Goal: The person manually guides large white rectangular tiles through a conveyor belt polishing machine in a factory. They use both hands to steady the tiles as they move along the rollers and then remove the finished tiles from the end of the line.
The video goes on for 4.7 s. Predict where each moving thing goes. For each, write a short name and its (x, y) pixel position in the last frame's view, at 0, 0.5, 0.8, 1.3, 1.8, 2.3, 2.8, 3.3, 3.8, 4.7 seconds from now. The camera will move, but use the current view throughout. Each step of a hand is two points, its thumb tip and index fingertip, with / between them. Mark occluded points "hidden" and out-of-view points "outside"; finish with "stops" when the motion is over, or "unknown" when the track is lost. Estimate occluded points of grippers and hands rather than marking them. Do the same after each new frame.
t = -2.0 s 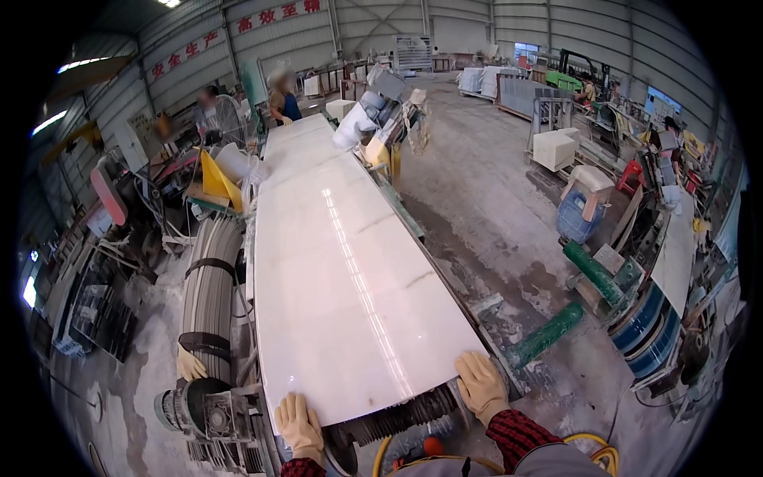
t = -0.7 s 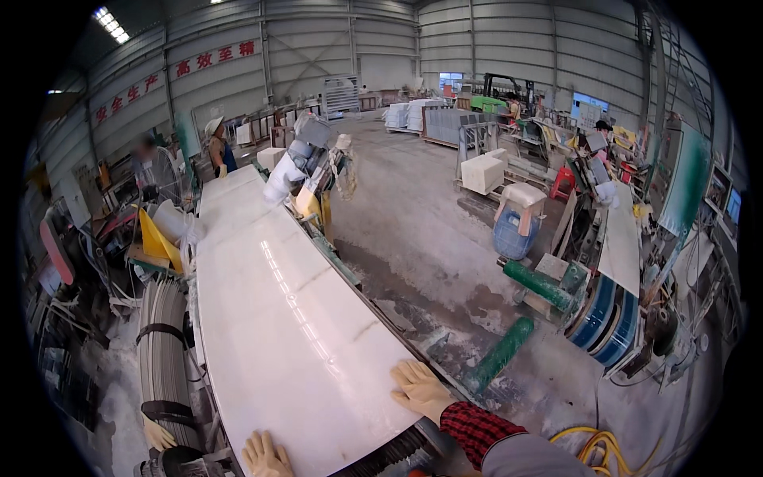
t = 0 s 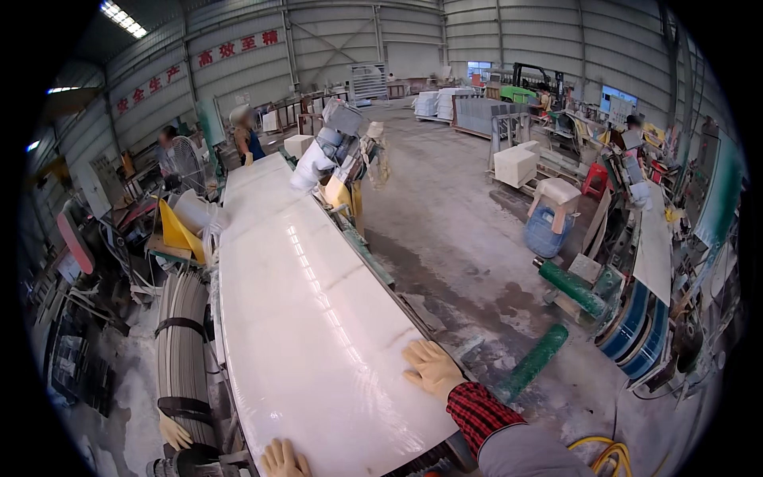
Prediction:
white rectangular polished tile: (340, 411) (344, 411) (349, 418) (356, 420) (349, 421) (351, 425) (356, 428) (360, 425) (378, 457) (393, 448)
left hand: (299, 456)/(284, 440) (300, 459)/(284, 443) (299, 457)/(283, 442) (302, 456)/(287, 443) outside/(293, 474) (297, 470)/(280, 454) outside outside outside (321, 432)/(316, 414)
right hand: (406, 373)/(406, 353) (403, 365)/(403, 347) (416, 379)/(417, 358) (456, 418)/(458, 402) (463, 422)/(467, 410) (465, 430)/(469, 412) (409, 463)/(404, 469) (396, 451)/(392, 449) outside outside

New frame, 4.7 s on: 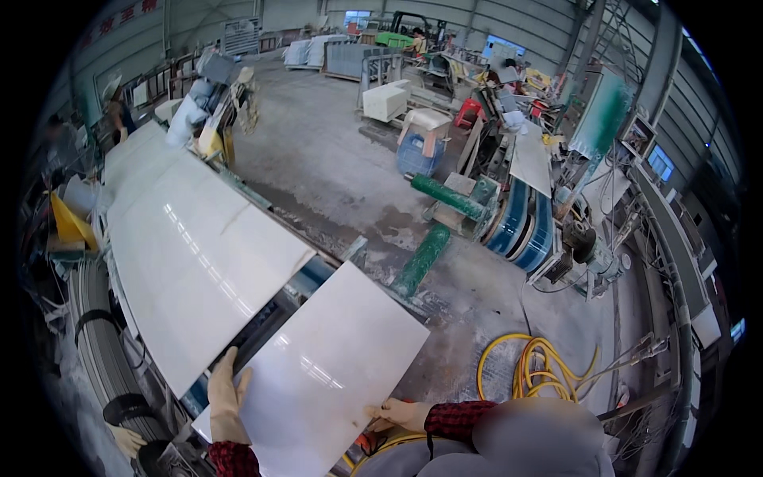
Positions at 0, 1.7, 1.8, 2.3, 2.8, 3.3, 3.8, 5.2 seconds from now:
white rectangular polished tile: (316, 370) (584, 190) (582, 188) (553, 172) (555, 161) (559, 159) (559, 160) (545, 157)
left hand: (244, 373)/(234, 356) (486, 233)/(483, 244) (487, 233)/(484, 245) (490, 229)/(487, 239) (489, 226)/(487, 236) (498, 222)/(491, 234) (492, 225)/(484, 236) (485, 231)/(484, 219)
right hand: (362, 410)/(362, 417) (552, 241)/(545, 249) (552, 243)/(545, 251) (547, 242)/(540, 255) (545, 257)/(537, 280) (545, 251)/(537, 273) (543, 251)/(535, 263) (512, 244)/(516, 231)

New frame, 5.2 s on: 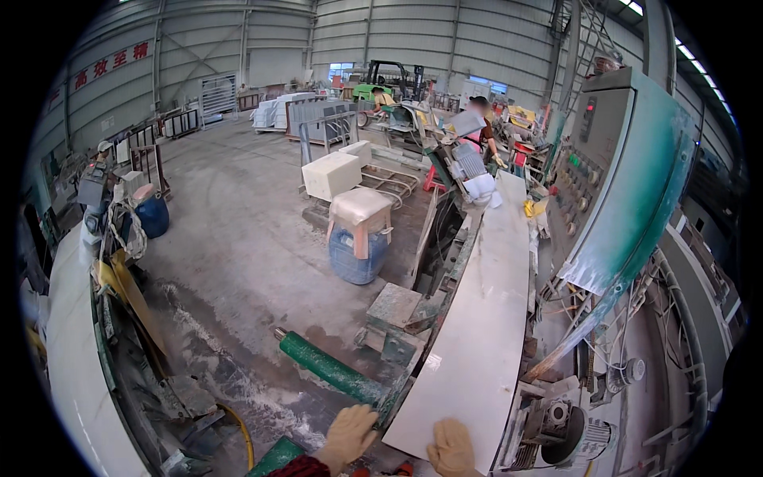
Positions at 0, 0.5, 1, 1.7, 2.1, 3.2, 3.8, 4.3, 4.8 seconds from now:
white rectangular polished tile: (463, 376) (461, 382) (466, 388) (464, 382) (476, 388) (467, 375) (466, 366) stops
left hand: (375, 433)/(376, 416) (317, 457)/(311, 445) outside outside outside outside unknown
right hand: (427, 443)/(438, 422) (396, 435)/(400, 412) (435, 447)/(436, 426) (473, 450)/(477, 433) (429, 457)/(436, 431) (439, 428)/(450, 407) outside outside/(158, 465) outside

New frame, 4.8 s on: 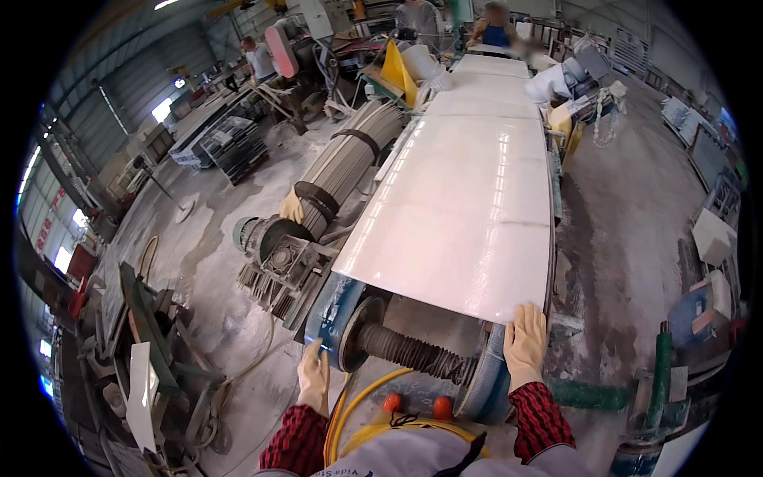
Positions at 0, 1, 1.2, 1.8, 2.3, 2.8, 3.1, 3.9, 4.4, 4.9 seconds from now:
white rectangular polished tile: (451, 260) (494, 233) (494, 233) (464, 261) (464, 268) (465, 262) (470, 258) (455, 268) (451, 273) (451, 275)
left hand: (322, 353)/(319, 344) (415, 263)/(419, 248) (375, 261)/(379, 244) (392, 278)/(390, 263) (390, 280)/(387, 265) (375, 279)/(376, 259) (373, 277)/(374, 259) (376, 286)/(376, 266) (379, 291)/(379, 274) (379, 293)/(378, 278)
right hand: (512, 323)/(520, 309) (458, 418)/(475, 412) outside (483, 448)/(501, 445) (482, 393)/(511, 383) (483, 361)/(512, 350) (476, 357)/(508, 346) (477, 368)/(509, 351) (479, 375)/(514, 357) (481, 378)/(517, 360)

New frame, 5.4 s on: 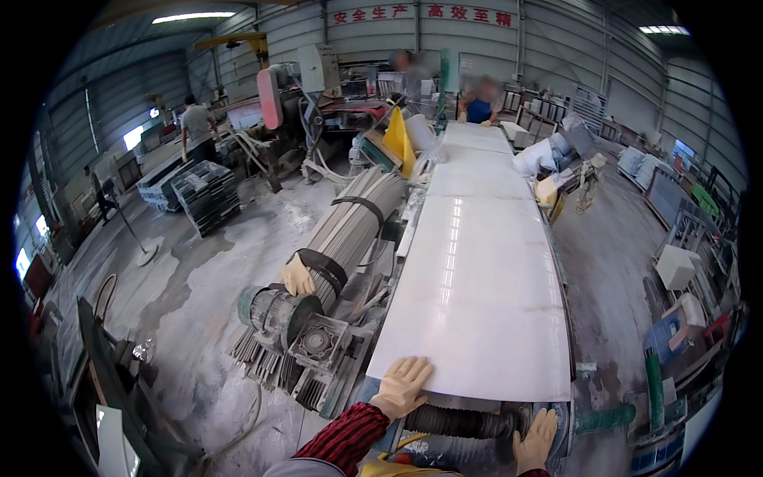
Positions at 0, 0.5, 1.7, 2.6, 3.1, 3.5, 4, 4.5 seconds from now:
white rectangular polished tile: (475, 346) (474, 349) (479, 336) (474, 353) (474, 356) (472, 362) stops
left hand: (424, 396)/(431, 365) (419, 397)/(429, 366) (426, 408)/(432, 363) (422, 412)/(419, 379) (407, 375)/(403, 351) (419, 358)/(413, 336) (419, 346)/(414, 328) (421, 344)/(416, 327)
right hand: (515, 435)/(546, 411) (525, 419)/(554, 397) (525, 411)/(550, 392) (519, 423)/(546, 403) (530, 412)/(546, 396) (533, 385)/(548, 368) (537, 375)/(550, 355) (540, 375)/(552, 358)

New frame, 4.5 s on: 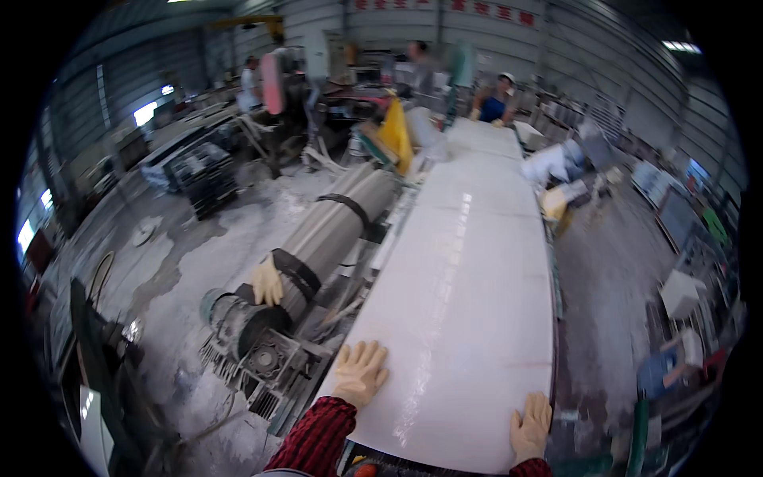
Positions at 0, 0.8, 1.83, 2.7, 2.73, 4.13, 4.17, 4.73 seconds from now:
white rectangular polished tile: (444, 399) (448, 399) (440, 414) (441, 402) (441, 403) (453, 457) (464, 459) outside
left hand: (386, 369)/(382, 350) (369, 395)/(366, 373) (359, 408)/(355, 389) (345, 400)/(342, 380) (345, 400)/(343, 380) (397, 420)/(377, 396) (405, 430)/(384, 404) outside
right hand: (516, 414)/(532, 398) (516, 440)/(533, 423) (504, 475)/(513, 465) (425, 439)/(417, 435) (424, 438)/(417, 434) outside outside unknown

